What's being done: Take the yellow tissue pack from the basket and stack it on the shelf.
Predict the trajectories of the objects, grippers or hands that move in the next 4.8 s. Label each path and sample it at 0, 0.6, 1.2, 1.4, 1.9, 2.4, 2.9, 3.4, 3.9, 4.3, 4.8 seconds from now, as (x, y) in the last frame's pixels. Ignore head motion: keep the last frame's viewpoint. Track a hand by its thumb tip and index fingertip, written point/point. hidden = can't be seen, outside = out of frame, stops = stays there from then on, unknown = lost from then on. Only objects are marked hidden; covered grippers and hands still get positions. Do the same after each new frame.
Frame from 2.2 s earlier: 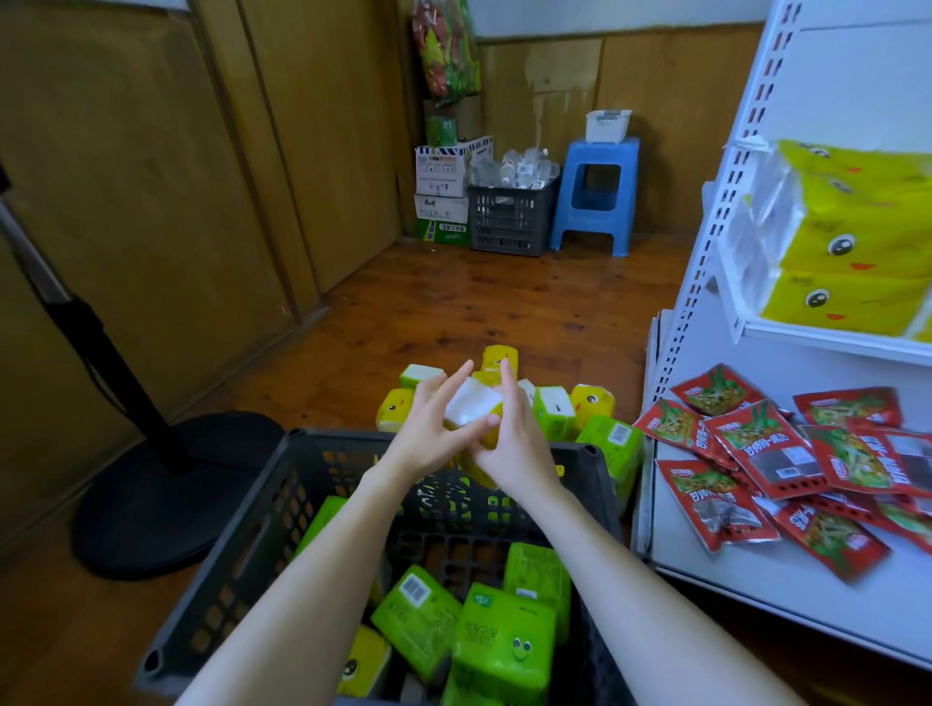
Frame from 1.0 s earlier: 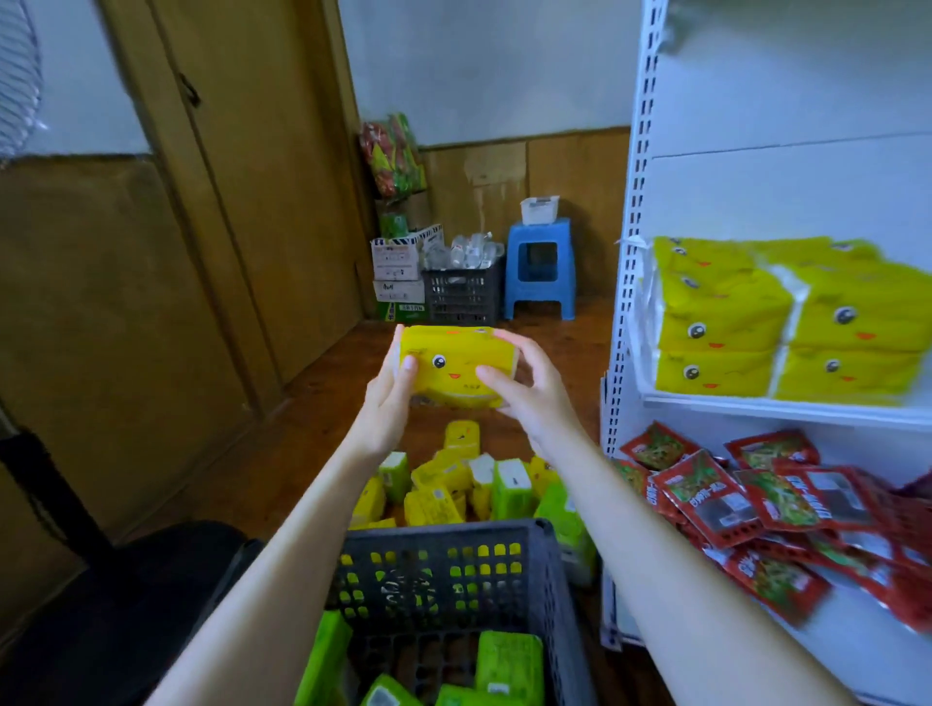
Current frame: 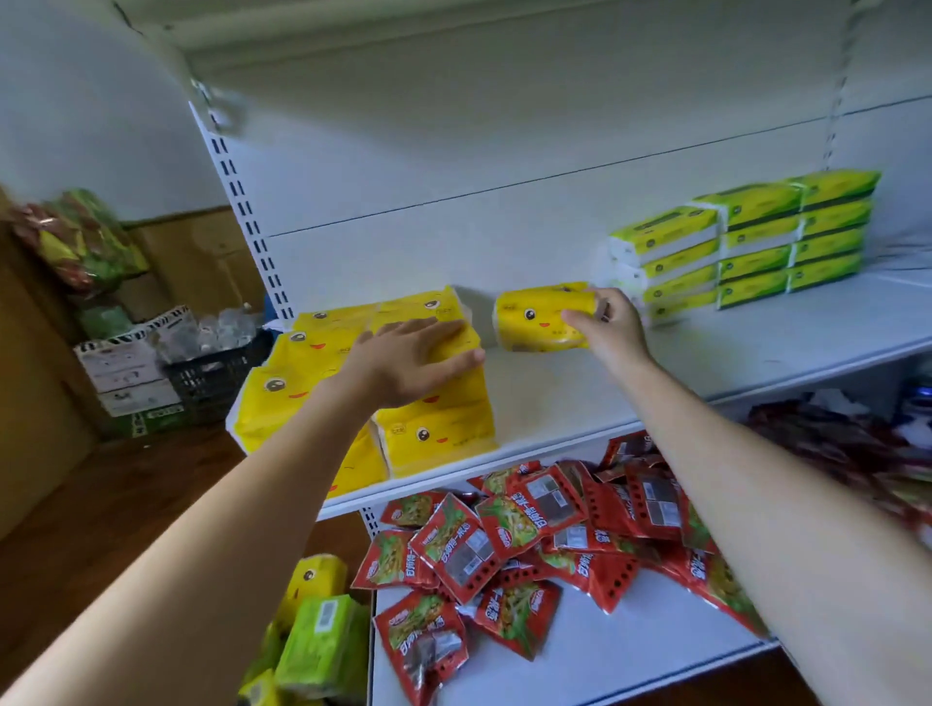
yellow tissue pack: (546, 317) (508, 333) (509, 348) stops
left hand: (483, 353)/(461, 318) (482, 352)/(466, 318) (262, 370)/(269, 328) outside/(27, 488) outside outside outside outside outside outside outside
right hand: (562, 312)/(576, 295) (523, 342)/(549, 322) (358, 262)/(385, 204) (17, 480)/(41, 383) outside outside outside outside outside outside outside

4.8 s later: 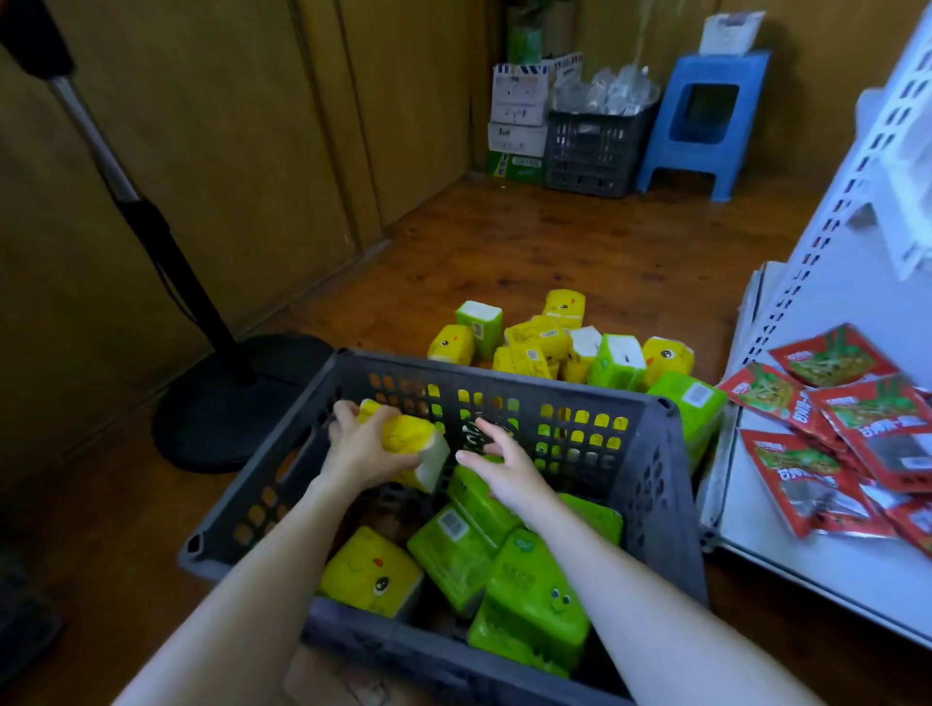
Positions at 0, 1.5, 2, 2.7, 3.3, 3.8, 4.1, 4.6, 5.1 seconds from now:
yellow tissue pack: (402, 441) (622, 102) hidden outside outside outside stops
left hand: (420, 450)/(396, 410) (547, 79)/(571, 84) unknown
right hand: (454, 449)/(473, 414) (636, 124)/(664, 35) unknown

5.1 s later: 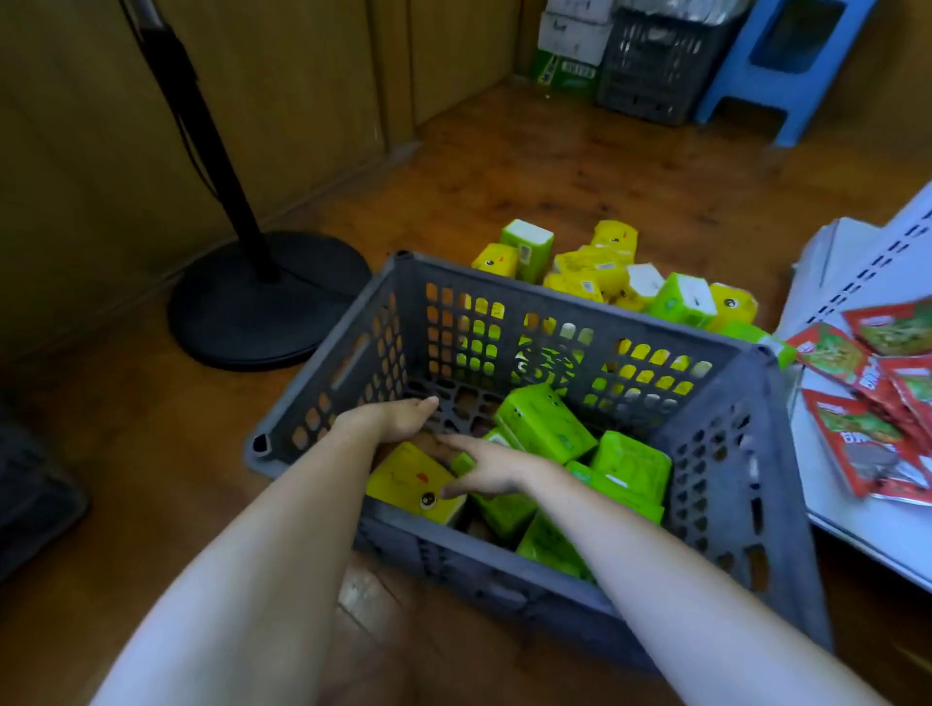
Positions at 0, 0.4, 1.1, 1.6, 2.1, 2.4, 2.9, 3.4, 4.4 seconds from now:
yellow tissue pack: (415, 485) (422, 498) (438, 398) (633, 162) hidden hidden outside outside outside
left hand: (439, 397)/(421, 403) (409, 456)/(362, 434) (425, 381)/(388, 309) (557, 85)/(547, 118) unknown
right hand: (441, 491)/(439, 429) (438, 521)/(436, 444) (438, 402)/(497, 349) (643, 202)/(687, 118) unknown

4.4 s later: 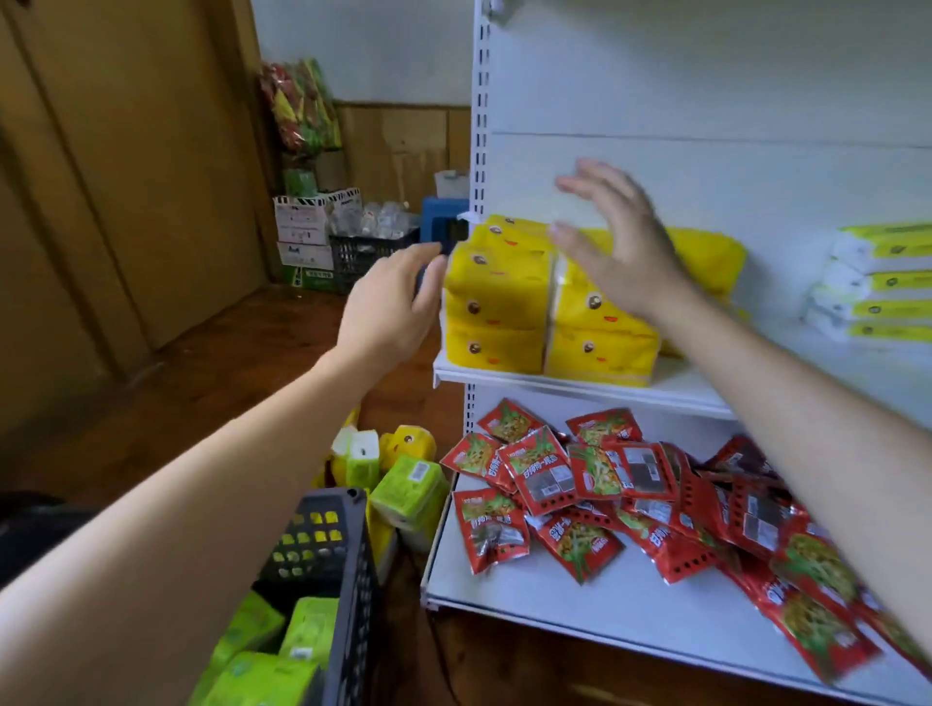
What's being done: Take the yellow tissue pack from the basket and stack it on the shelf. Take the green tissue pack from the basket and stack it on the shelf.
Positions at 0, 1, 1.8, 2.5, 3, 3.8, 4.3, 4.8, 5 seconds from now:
green tissue pack: (248, 623) (226, 619) (164, 603) outside outside outside outside outside outside
left hand: (444, 254)/(437, 242) (183, 602)/(197, 567) (136, 600)/(120, 559) outside outside outside outside outside outside
right hand: (550, 221)/(550, 186) (193, 649)/(259, 589) (157, 607)/(176, 574) outside outside outside outside outside outside

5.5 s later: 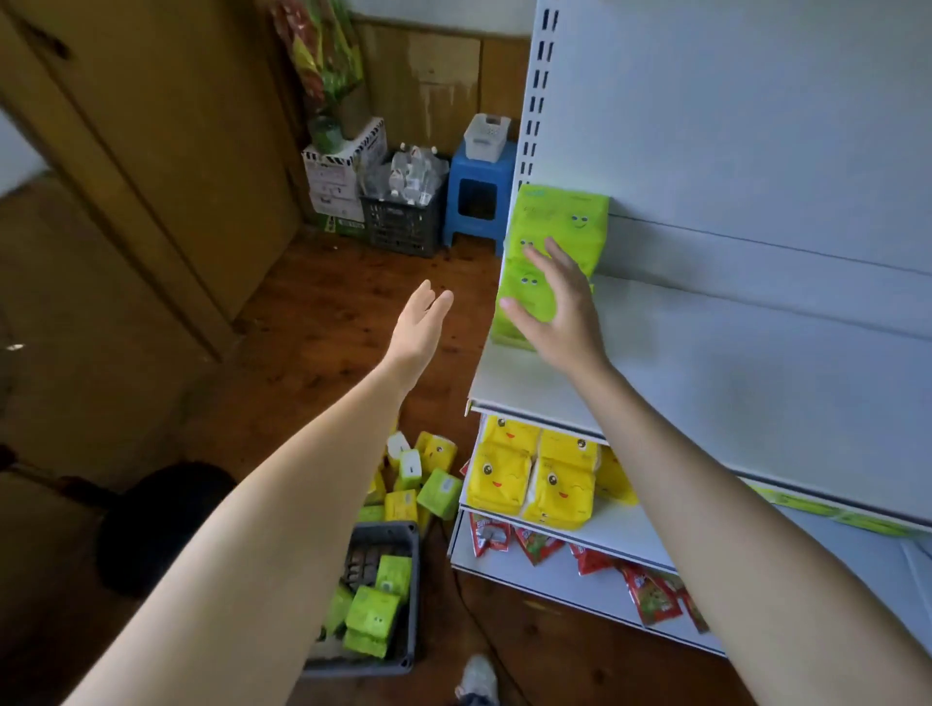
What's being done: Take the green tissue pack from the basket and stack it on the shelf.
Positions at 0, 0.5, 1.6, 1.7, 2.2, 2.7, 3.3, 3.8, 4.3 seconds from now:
green tissue pack: (373, 611) (373, 611) (367, 611) (362, 608) (313, 564) (307, 421) (567, 278) (555, 275) (552, 278)
left hand: (450, 291)/(427, 280) (232, 469)/(223, 456) (354, 607)/(355, 599) (349, 606)/(348, 598) (294, 559)/(276, 544) (248, 439)/(256, 413) (523, 392)/(505, 362) (527, 400)/(506, 363) (477, 400)/(458, 368)
right hand: (502, 299)/(522, 252) (281, 493)/(301, 452) (359, 621)/(378, 596) (352, 618)/(372, 591) (301, 577)/(332, 542) (295, 454)/(335, 396) (567, 303)/(613, 251) (552, 303)/(590, 255) (514, 295)/(552, 232)

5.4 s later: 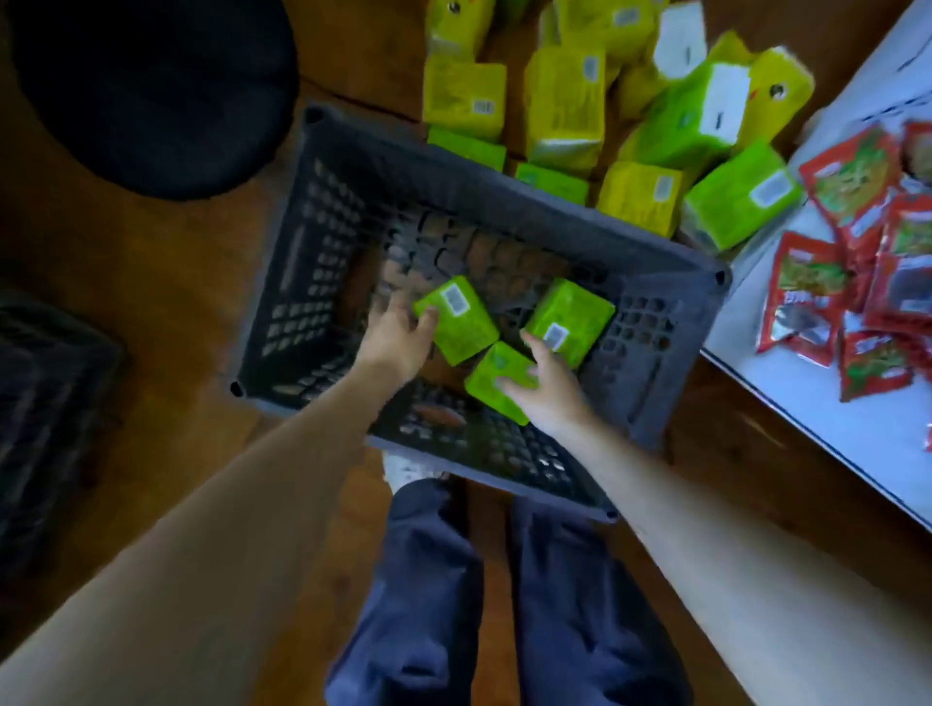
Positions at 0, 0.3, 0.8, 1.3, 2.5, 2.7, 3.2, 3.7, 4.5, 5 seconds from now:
green tissue pack: (457, 319) (463, 318) (446, 319) (498, 347) hidden hidden hidden hidden hidden hidden
left hand: (431, 304)/(412, 285) (461, 288)/(438, 258) (436, 282)/(404, 295) (349, 334)/(355, 276) unknown
right hand: (493, 377)/(520, 328) (472, 330)/(502, 296) (466, 303)/(519, 284) (648, 413)/(705, 245) unknown

